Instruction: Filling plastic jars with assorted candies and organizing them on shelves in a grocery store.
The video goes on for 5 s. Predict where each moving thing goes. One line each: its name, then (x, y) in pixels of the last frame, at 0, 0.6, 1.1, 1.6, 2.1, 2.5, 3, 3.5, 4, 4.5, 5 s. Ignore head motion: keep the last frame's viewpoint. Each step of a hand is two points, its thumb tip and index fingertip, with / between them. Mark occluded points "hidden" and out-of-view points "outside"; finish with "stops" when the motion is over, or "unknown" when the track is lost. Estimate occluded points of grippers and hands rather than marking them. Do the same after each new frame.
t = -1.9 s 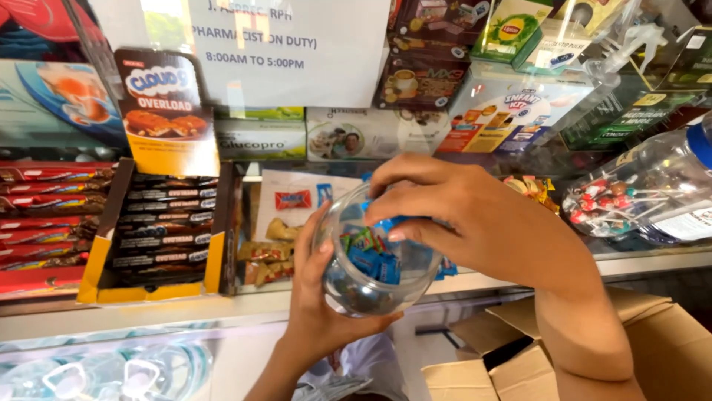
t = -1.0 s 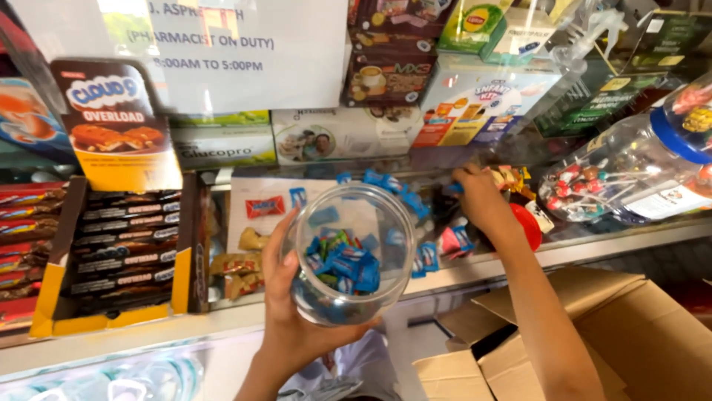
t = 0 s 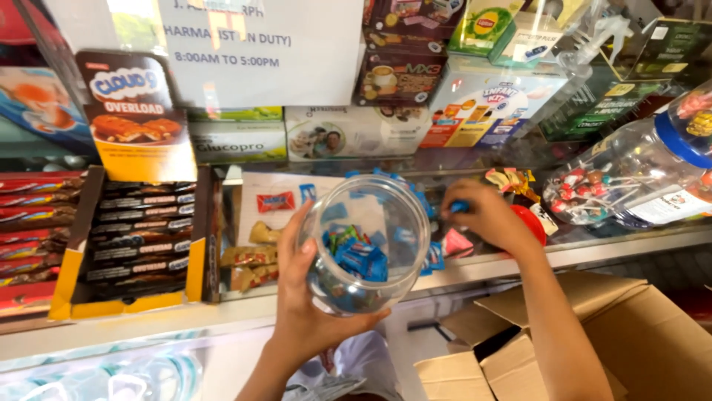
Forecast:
clear plastic jar of blue candies: (363, 247) (363, 247) (358, 245) (350, 249) (364, 251) (355, 262) (359, 257) (349, 258) (352, 259) (365, 266) (318, 336)
blue wrapped candies: (458, 207) (361, 250) hidden hidden hidden hidden hidden hidden hidden hidden hidden
blue wrapped candies: (434, 257) (434, 257) (434, 257) (431, 232) (429, 207) (324, 267) hidden hidden hidden hidden hidden
blue wrapped candies: (405, 186) (405, 186) (405, 186) (405, 186) (405, 186) (405, 186) (405, 186) (381, 179) (433, 173) (370, 289) hidden
left hand: (387, 309)/(310, 242) (391, 306)/(314, 236) (386, 304)/(304, 243) (385, 308)/(297, 246) (388, 317)/(315, 249) (387, 319)/(308, 254) (383, 319)/(307, 253) (378, 318)/(298, 254) (378, 322)/(305, 251) (390, 321)/(320, 255) (360, 383)/(241, 320)
right hand: (450, 220)/(448, 209) (393, 238)/(374, 209) (444, 265)/(433, 208) (421, 243)/(406, 224) (426, 223)/(421, 195) (378, 244)/(358, 218) (402, 204)/(395, 169) (390, 206)/(395, 178) (434, 167)/(434, 161) (375, 240)/(360, 223) (360, 217)/(357, 191)

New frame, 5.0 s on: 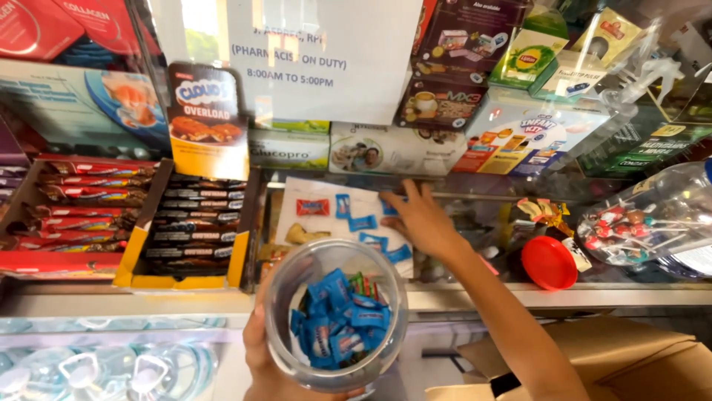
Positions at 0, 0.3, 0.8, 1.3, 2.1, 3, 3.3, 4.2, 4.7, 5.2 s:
clear plastic jar of blue candies: (336, 317) (337, 306) (341, 303) (341, 300) (332, 282) (348, 282) (353, 276) (489, 208) (472, 207) (462, 261)
red jar lid: (550, 263) (550, 263) (550, 263) (550, 263) (550, 263) (550, 263) (558, 233) (565, 203) (544, 166) (516, 246)
blue wrapped candies: (389, 205) (389, 213) (387, 245) hidden hidden hidden hidden hidden hidden hidden
blue wrapped candies: (364, 225) (364, 225) (364, 225) (364, 225) (349, 220) (410, 182) (368, 255) hidden hidden hidden
left hand: (373, 367)/(270, 294) (369, 373)/(263, 298) (379, 363)/(282, 300) (377, 356)/(282, 297) (370, 345)/(265, 287) (382, 334)/(292, 285) (390, 320)/(302, 272) (494, 274)/(456, 187) (477, 268)/(448, 181) (461, 322)/(457, 232)
right hand: (386, 221)/(384, 196) (400, 210)/(401, 200) (388, 261)/(381, 239) (386, 219)/(391, 194) (382, 258)/(362, 233) (403, 207)/(399, 184) (385, 273)/(370, 248) (548, 213)/(571, 180) (573, 204)/(586, 162) (522, 319)/(458, 233)

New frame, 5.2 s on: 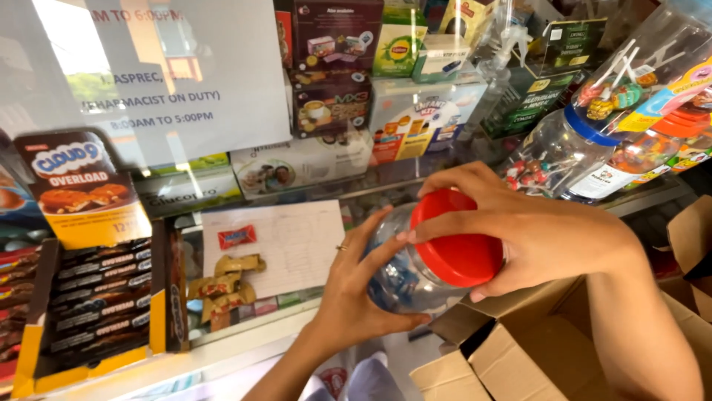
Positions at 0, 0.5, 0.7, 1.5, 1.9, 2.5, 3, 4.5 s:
clear plastic jar of blue candies: (414, 262) (442, 346) (455, 381) outside hidden hidden hidden hidden
red jar lid: (456, 237) (497, 333) (493, 352) hidden hidden hidden hidden hidden
left hand: (423, 320)/(404, 235) (461, 397)/(438, 321) outside/(438, 362) outside unknown
right hand: (473, 303)/(406, 235) (500, 370)/(450, 286) (520, 383)/(472, 302) outside unknown

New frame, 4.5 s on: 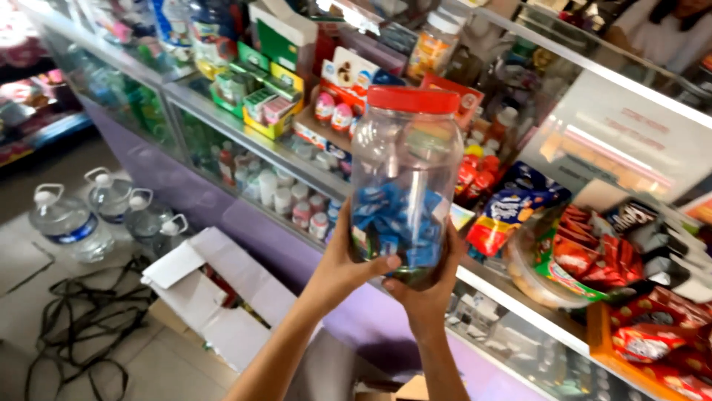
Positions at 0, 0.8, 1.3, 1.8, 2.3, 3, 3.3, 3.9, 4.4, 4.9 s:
clear plastic jar of blue candies: (404, 192) (157, 96) (55, 37) (9, 15) (14, 13) (139, 51) (98, 40) (30, 17) (97, 34) (229, 48)
red jar lid: (413, 100) (147, 24) outside outside outside outside outside outside outside (261, 17)
Kopiko jar with brown label and blue lid: hidden outside outside outside (282, 15) (380, 152) (411, 179) (186, 14) stops
clear jar of red, yellow and dark candies: hidden (196, 16) (196, 16) (196, 16) (196, 16) (196, 16) (196, 16) (191, 17) (204, 9) outside
left hand: (397, 259)/(365, 191) (171, 149)/(168, 130) (82, 102)/(93, 72) (37, 80)/(53, 53) (42, 77)/(59, 55) (136, 113)/(162, 87) (102, 103)/(126, 77) (58, 89)/(80, 64) (126, 101)/(128, 62) (243, 103)/(231, 56)
right hand: (384, 281)/(448, 219) (230, 164)/(239, 139) (199, 49)/(208, 47) outside unknown

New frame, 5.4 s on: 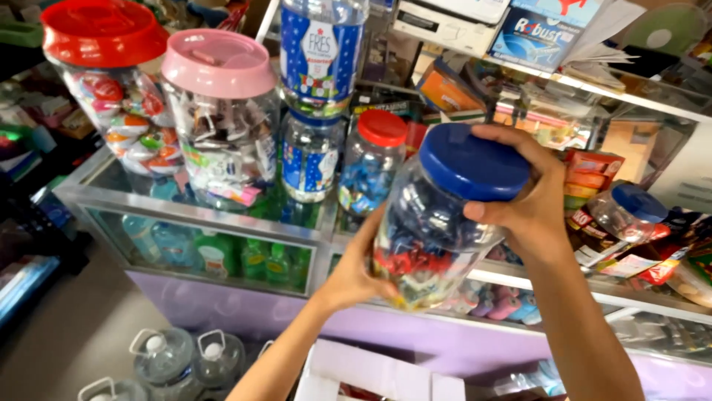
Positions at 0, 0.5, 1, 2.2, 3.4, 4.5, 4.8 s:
clear jar of red, yellow and dark candies: (439, 228) (314, 252) (249, 283) (266, 282) (265, 283) (544, 300) (626, 324)
blue jar lid: (474, 162) (286, 161) (217, 194) (238, 200) (242, 204) (543, 222) (647, 247)
Fres mint jar with blue label: (320, 53) (320, 53) (349, 35) (415, 55) (416, 54) hidden hidden
Fres mint jar with blue label and blue lid: (310, 156) (310, 156) (310, 156) (310, 156) (311, 148) outside outside
left hand: (396, 282)/(380, 202) (315, 300)/(297, 246) (255, 339)/(224, 268) (263, 333)/(249, 280) (266, 332)/(247, 276) (534, 341)/(498, 287) (615, 354)/(577, 303)
right hand: (465, 209)/(483, 132) (358, 76)/(380, 42) (328, 34)/outside (406, 58)/(472, 6) (307, 133)/(338, 91) outside outside

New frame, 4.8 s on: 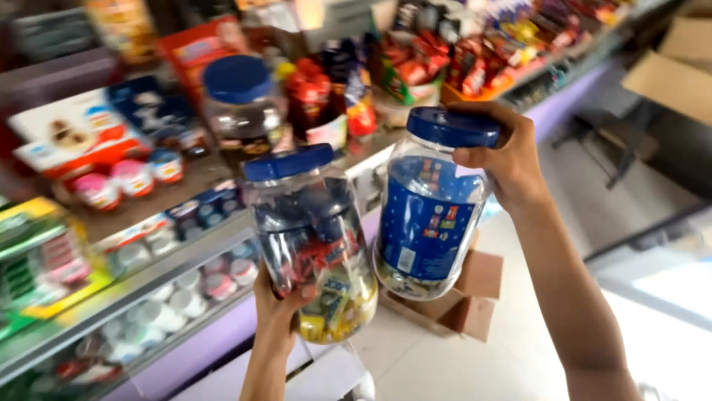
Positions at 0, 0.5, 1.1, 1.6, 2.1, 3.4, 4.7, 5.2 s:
clear jar of red, yellow and dark candies: (311, 251) (490, 184) (586, 146) (647, 113) (665, 45) outside outside outside
blue jar lid: (288, 163) (469, 125) (559, 100) (607, 82) (630, 19) outside outside outside
Fres mint jar with blue label and blue lid: (432, 209) (590, 187) outside outside outside outside outside outside
left hand: (312, 289)/(290, 243) (468, 220)/(442, 185) (558, 180)/(532, 164) (616, 132)/(594, 128) (635, 73)/(610, 65) outside outside outside
right hand: (456, 159)/(455, 110) (635, 148)/(636, 112) outside outside outside outside outside outside

